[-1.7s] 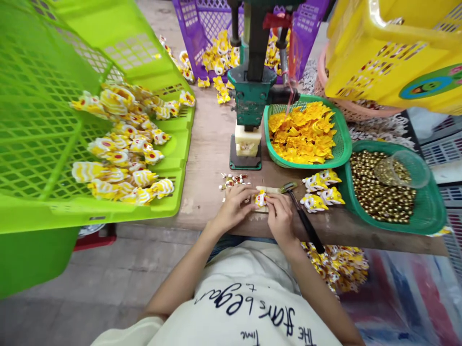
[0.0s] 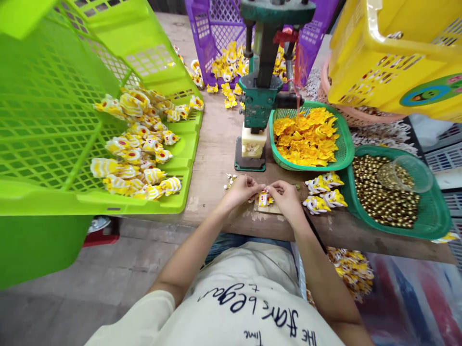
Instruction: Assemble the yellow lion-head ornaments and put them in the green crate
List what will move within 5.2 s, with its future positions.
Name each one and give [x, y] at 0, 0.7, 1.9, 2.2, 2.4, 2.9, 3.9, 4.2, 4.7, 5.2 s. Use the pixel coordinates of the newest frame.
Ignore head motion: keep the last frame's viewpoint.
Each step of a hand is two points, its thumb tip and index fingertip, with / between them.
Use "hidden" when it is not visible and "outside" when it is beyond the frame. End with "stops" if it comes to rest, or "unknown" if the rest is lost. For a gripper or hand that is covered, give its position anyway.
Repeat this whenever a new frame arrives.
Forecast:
yellow and white lion-head ornament: [265, 199] [266, 199] [266, 200] [267, 199] [269, 198] [270, 190] [273, 194] [264, 188] [262, 187] [269, 188]
small black-handled hammer: [313, 227] [306, 217] [285, 220] [297, 213] [295, 206] [291, 202] stops
left hand: [269, 186]/[257, 194] [265, 190]/[257, 194] [267, 190]/[258, 194] [264, 190]/[256, 195] [268, 188]/[260, 194] [261, 183]/[265, 178] [277, 195]/[274, 184] [270, 192]/[266, 179] [227, 112]/[222, 102] unknown
right hand: [267, 187]/[268, 191] [307, 227]/[310, 226] [292, 237]/[290, 246] [294, 225]/[293, 232] [292, 218]/[293, 214] [363, 191]/[360, 190] [285, 202]/[278, 193] [278, 198]/[273, 187] [273, 191]/[263, 182] [278, 188]/[268, 182]

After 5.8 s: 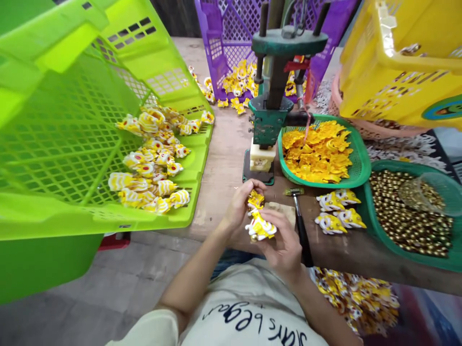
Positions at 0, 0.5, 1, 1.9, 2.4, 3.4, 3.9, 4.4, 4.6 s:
yellow and white lion-head ornament: [261, 227] [269, 220] [267, 220] [268, 222] [262, 207] [275, 215] [274, 217] [275, 214] [278, 220]
yellow lion jaw piece: [255, 200] [259, 204] [258, 204] [266, 207] [260, 196] [273, 203] [272, 205] [273, 201] [276, 207]
yellow plastic back piece: hidden hidden hidden hidden [320, 171] [321, 176] [309, 184] [295, 193] [292, 200]
left hand: [254, 185]/[264, 193] [257, 188]/[265, 186] [256, 187]/[263, 191] [266, 191]/[265, 199] [255, 185]/[263, 186] [269, 191]/[282, 188] [270, 194]/[279, 194] [268, 189]/[282, 189] [273, 196]/[285, 195]
right hand: [256, 236]/[259, 217] [268, 229]/[272, 212] [268, 227]/[269, 205] [271, 228]/[265, 208] [307, 176]/[307, 165] [323, 179]/[319, 173] [307, 159]/[305, 154] [301, 195]/[302, 187] [297, 203]/[297, 196]

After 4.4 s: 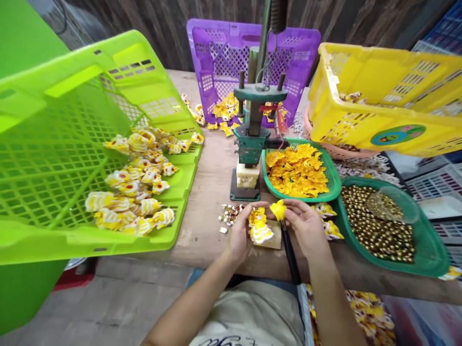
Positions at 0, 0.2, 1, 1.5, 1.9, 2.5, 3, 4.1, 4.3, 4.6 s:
yellow and white lion-head ornament: [260, 230] [263, 235] [270, 240] [268, 240] [268, 243] [265, 244] [255, 219] [248, 186] stops
yellow plastic back piece: [278, 209] [276, 215] [273, 224] [268, 226] [267, 227] [264, 227] [257, 212] hidden hidden hidden
left hand: [253, 205]/[266, 204] [258, 211]/[269, 211] [270, 212]/[275, 218] [266, 210]/[273, 214] [281, 232]/[276, 216] [273, 228]/[273, 219] [245, 204]/[252, 200] [242, 188]/[243, 187] stops
right hand: [283, 209]/[284, 202] [280, 218]/[280, 211] [276, 231]/[274, 220] [273, 232]/[270, 223] [275, 234]/[272, 228] [270, 232]/[268, 232] [255, 223]/[257, 208] [251, 188]/[249, 185] [252, 189]/[248, 186] [251, 186]/[247, 182]

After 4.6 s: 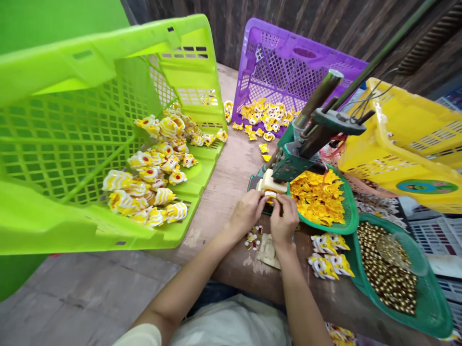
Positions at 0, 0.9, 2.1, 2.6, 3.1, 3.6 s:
metal press lever with red handle: [383, 53] [383, 53] hidden [405, 27] [391, 44] [382, 55]
left hand: [265, 199]/[266, 200] [256, 193]/[253, 200] [255, 178]/[260, 175] stops
right hand: [277, 202]/[273, 196] [284, 207]/[279, 203] [271, 235]/[282, 248] [267, 223]/[271, 232] unknown

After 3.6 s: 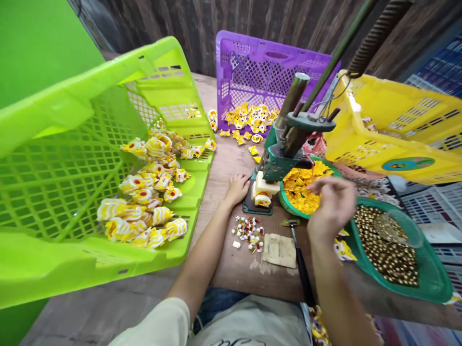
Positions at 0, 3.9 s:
left hand: [248, 182]/[253, 176] [204, 144]/[213, 145]
right hand: [322, 179]/[309, 177] [282, 252]/[277, 243]

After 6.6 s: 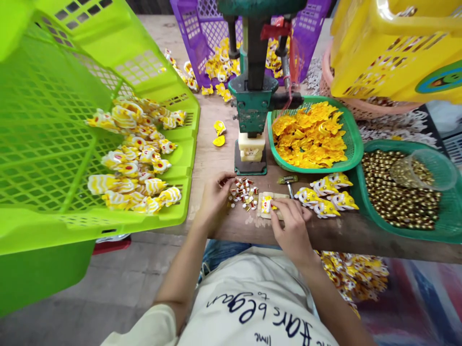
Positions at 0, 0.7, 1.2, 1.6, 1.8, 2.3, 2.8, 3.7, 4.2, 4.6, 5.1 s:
yellow and white lion-head ornament: [266, 205] [268, 205] [267, 205] [268, 204] [270, 205] [270, 204] [269, 205] [272, 200] [269, 202] [266, 195] [274, 193]
small black-handled hammer: [291, 193] [291, 193] [291, 193] [291, 193] [296, 213] [298, 224] [289, 228] [297, 211] [305, 215] stops
left hand: [234, 179]/[238, 177] [272, 197]/[265, 198] [269, 194]/[262, 201] [268, 195]/[261, 201] [268, 195]/[261, 200] [268, 195]/[260, 200] [268, 196]/[260, 201] [266, 191]/[260, 197] [270, 200]/[267, 197] [267, 192]/[268, 190] [278, 193]/[278, 192]
right hand: [274, 211]/[269, 204] [269, 195]/[269, 198] [268, 194]/[273, 199] [284, 206]/[282, 206] [297, 226]/[299, 224] [298, 239]/[294, 244] [294, 244]/[293, 253] [299, 220]/[300, 216] [268, 210]/[257, 205] [377, 196]/[370, 194] [380, 199]/[374, 193]

